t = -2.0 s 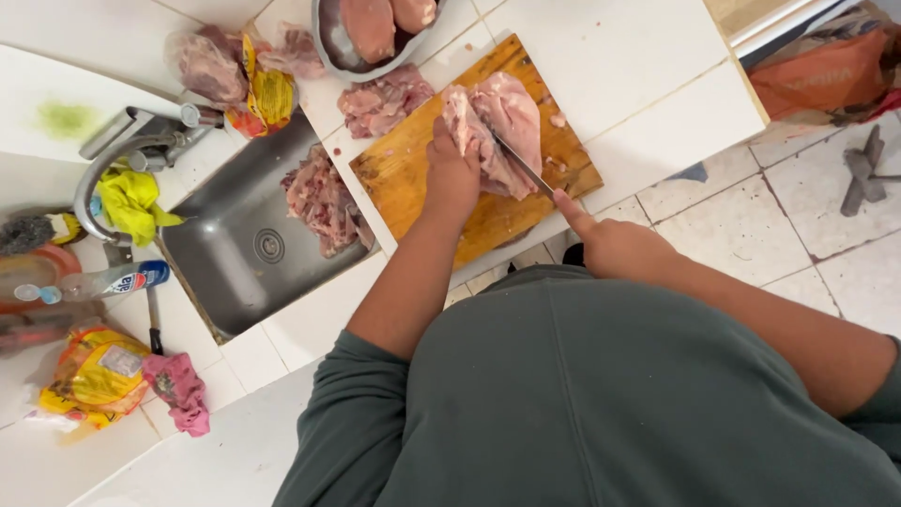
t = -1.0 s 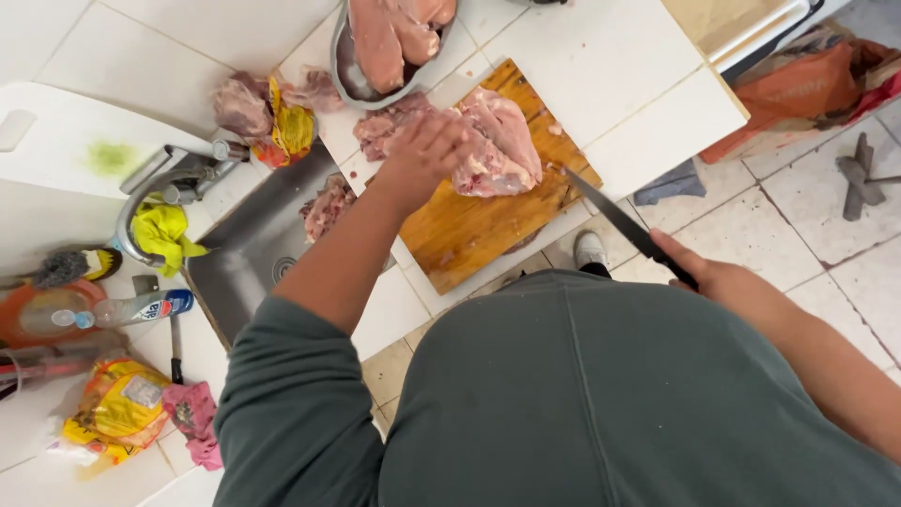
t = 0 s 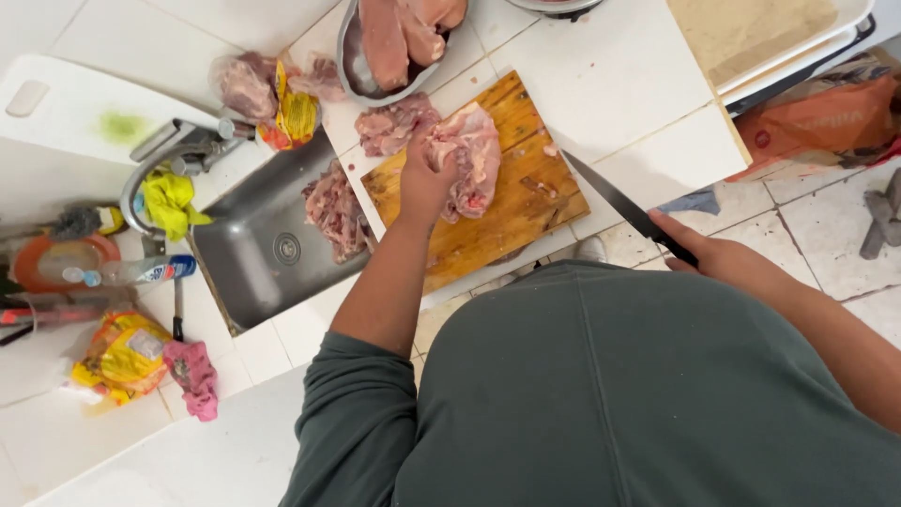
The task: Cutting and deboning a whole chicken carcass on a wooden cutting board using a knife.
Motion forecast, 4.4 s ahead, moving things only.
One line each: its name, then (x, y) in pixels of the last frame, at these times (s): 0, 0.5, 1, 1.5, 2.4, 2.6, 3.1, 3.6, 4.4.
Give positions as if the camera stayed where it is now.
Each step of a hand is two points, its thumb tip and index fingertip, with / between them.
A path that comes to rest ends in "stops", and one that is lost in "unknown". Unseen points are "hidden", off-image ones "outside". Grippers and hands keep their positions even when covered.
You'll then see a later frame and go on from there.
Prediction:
raw chicken carcass: (466, 159) (463, 155) (429, 145) (447, 168) (411, 159) (406, 160) (433, 188) (438, 190) (438, 182)
black-handled chef's knife: (652, 228) (587, 178) (652, 216) (649, 222) (607, 229) (604, 230) (520, 199) (494, 190) (490, 197)
left hand: (452, 163)/(427, 132) (457, 164)/(450, 127) (486, 136)/(483, 137) (465, 118)/(460, 122) (472, 140)/(470, 136) (468, 145)/(467, 151) (465, 131)/(447, 142) (475, 130)/(456, 139) (481, 112)/(465, 121)
right hand: (672, 264)/(650, 212) (598, 218)/(589, 165) (654, 257)/(659, 200) (655, 262)/(653, 205) (612, 260)/(609, 211) (610, 259)/(605, 212) (536, 220)/(525, 190) (507, 210)/(497, 176) (501, 218)/(492, 179)

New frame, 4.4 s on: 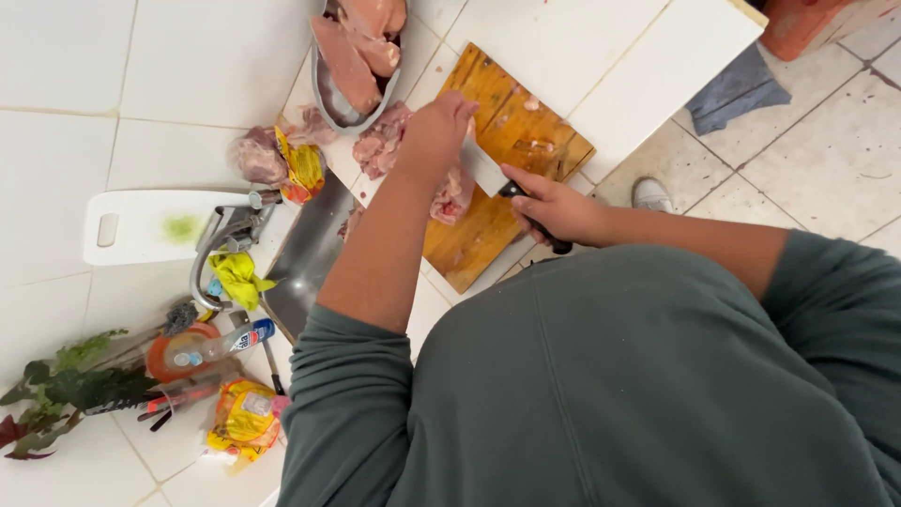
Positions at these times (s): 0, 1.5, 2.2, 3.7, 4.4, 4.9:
raw chicken carcass: (452, 187) (456, 187) (448, 167) (450, 190) (452, 190) (436, 192)
black-handled chef's knife: (504, 186) (577, 165) (579, 168) (493, 174) (516, 200) (560, 211)
left hand: (470, 107)/(460, 120) (478, 153)/(474, 148) (453, 215)/(457, 172) (459, 150)/(459, 151) (467, 147)/(467, 153) (418, 129)/(413, 140)
right hand: (520, 203)/(503, 167) (598, 182)/(583, 150) (598, 186)/(585, 154) (509, 186)/(491, 160) (531, 216)/(507, 183) (585, 229)/(556, 192)

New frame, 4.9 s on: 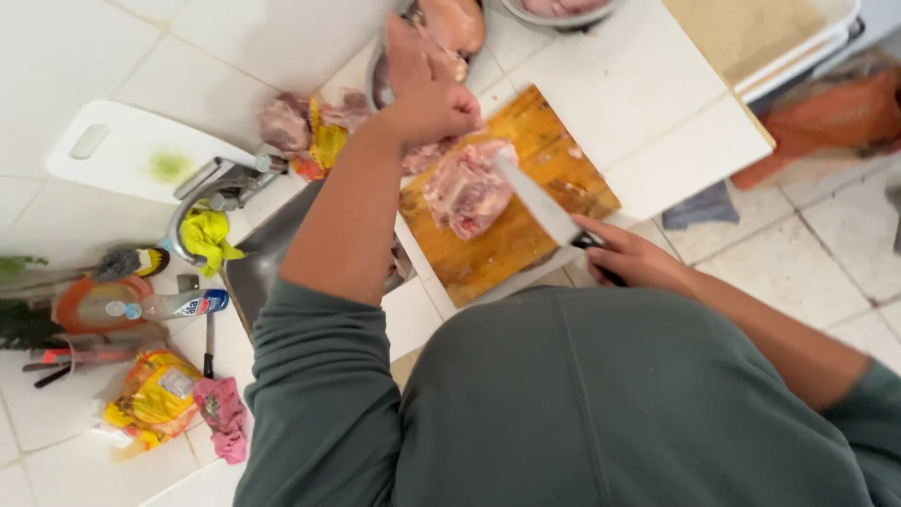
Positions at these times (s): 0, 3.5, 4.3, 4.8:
left hand: (472, 125)/(464, 133) (32, 393)/(41, 391) (27, 384)/(24, 391) (31, 383)/(71, 395)

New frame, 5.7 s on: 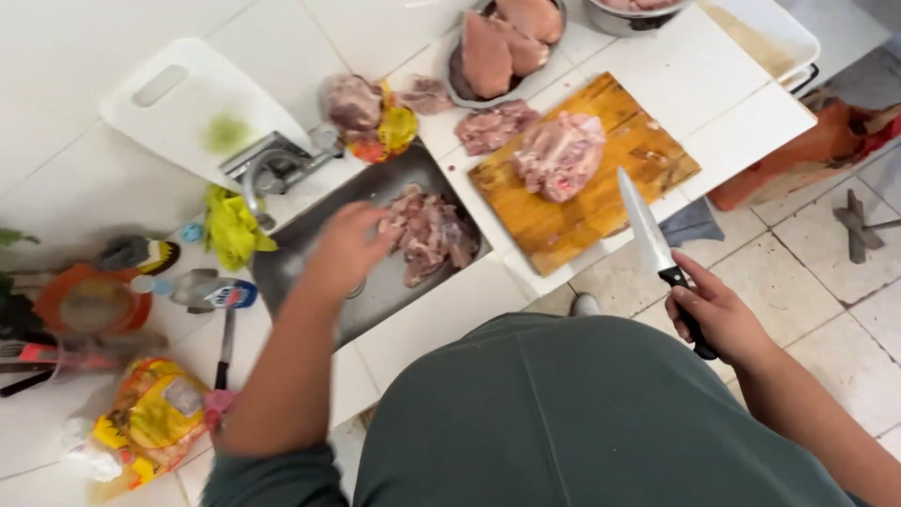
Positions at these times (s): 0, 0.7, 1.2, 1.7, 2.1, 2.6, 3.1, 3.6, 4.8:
raw chicken carcass: (560, 155) (563, 184) (568, 184) (583, 185) (584, 185) (584, 191) (577, 194) (583, 202) (597, 200)
black-handled chef's knife: (667, 269) (762, 241) (697, 229) (640, 209) (633, 193) (618, 184) (679, 218) (634, 206) (661, 208)
left hand: (391, 238)/(387, 218) (570, 187)/(562, 183) (574, 151)/(558, 170) (578, 138)/(571, 158) (575, 140)/(569, 162) (570, 138)/(566, 161) (561, 149)/(559, 168) (571, 163)/(566, 185) (594, 162)/(577, 182)
right hand: (680, 297)/(671, 255) (774, 264)/(759, 226) (712, 254)/(695, 212) (658, 239)/(646, 198) (658, 229)/(643, 185) (650, 228)/(628, 192) (732, 258)/(685, 217) (653, 244)/(642, 195) (678, 232)/(659, 195)

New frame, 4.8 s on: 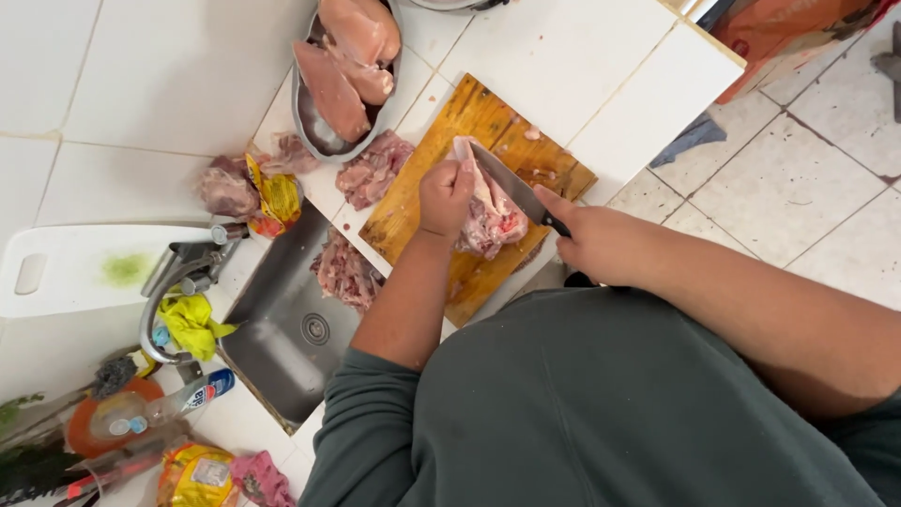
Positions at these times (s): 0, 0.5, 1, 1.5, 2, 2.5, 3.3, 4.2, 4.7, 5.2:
raw chicken carcass: (490, 204) (495, 205) (491, 201) (492, 200) (496, 203) (499, 207) (481, 195) (481, 193) (489, 190) (471, 198)
black-handled chef's knife: (542, 214) (532, 209) (537, 200) (546, 203) (522, 177) (530, 178) (578, 237) (545, 230) (603, 270) (637, 245)
left hand: (469, 165)/(461, 192) (477, 167)/(466, 195) (468, 173)/(466, 191) (465, 171)/(466, 188) (476, 176)/(470, 193) (482, 183)/(474, 201) (455, 170)/(453, 191) (459, 163)/(451, 187) (484, 162)/(472, 183) (481, 213)/(458, 160)
right hand: (562, 243)/(541, 192) (557, 243)/(533, 187) (560, 232)/(539, 179) (566, 233)/(548, 180) (532, 201)/(520, 155) (547, 203)/(532, 165) (617, 256)/(570, 220) (566, 252)/(545, 209) (651, 291)/(597, 250) (680, 262)/(682, 239)

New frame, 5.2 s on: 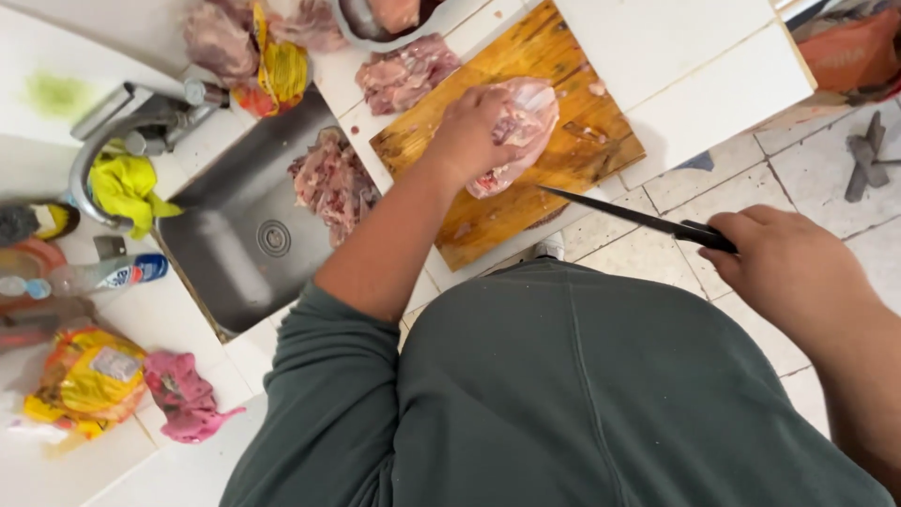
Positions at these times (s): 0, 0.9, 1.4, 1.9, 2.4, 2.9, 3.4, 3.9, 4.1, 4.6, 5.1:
raw chicken carcass: (510, 134) (512, 139) (509, 142) (506, 149) (506, 157) stops
black-handled chef's knife: (676, 230) (609, 202) (598, 189) (586, 197) (574, 196) (572, 196) (599, 197) (576, 183) (568, 183) (570, 184) (594, 202)
left hand: (517, 155)/(508, 87) (482, 164)/(493, 101) (488, 171)/(488, 105) (490, 175)/(484, 114) (497, 171)/(485, 119) stops
right hand: (718, 257)/(723, 235) (639, 218)/(626, 187) (629, 197)/(608, 181) (612, 206)/(592, 189) (600, 202)/(585, 200) (599, 205)/(585, 182) (627, 203)/(603, 197) (605, 185)/(575, 185) (597, 184)/(567, 184) (604, 187)/(575, 186) (623, 211)/(606, 194)

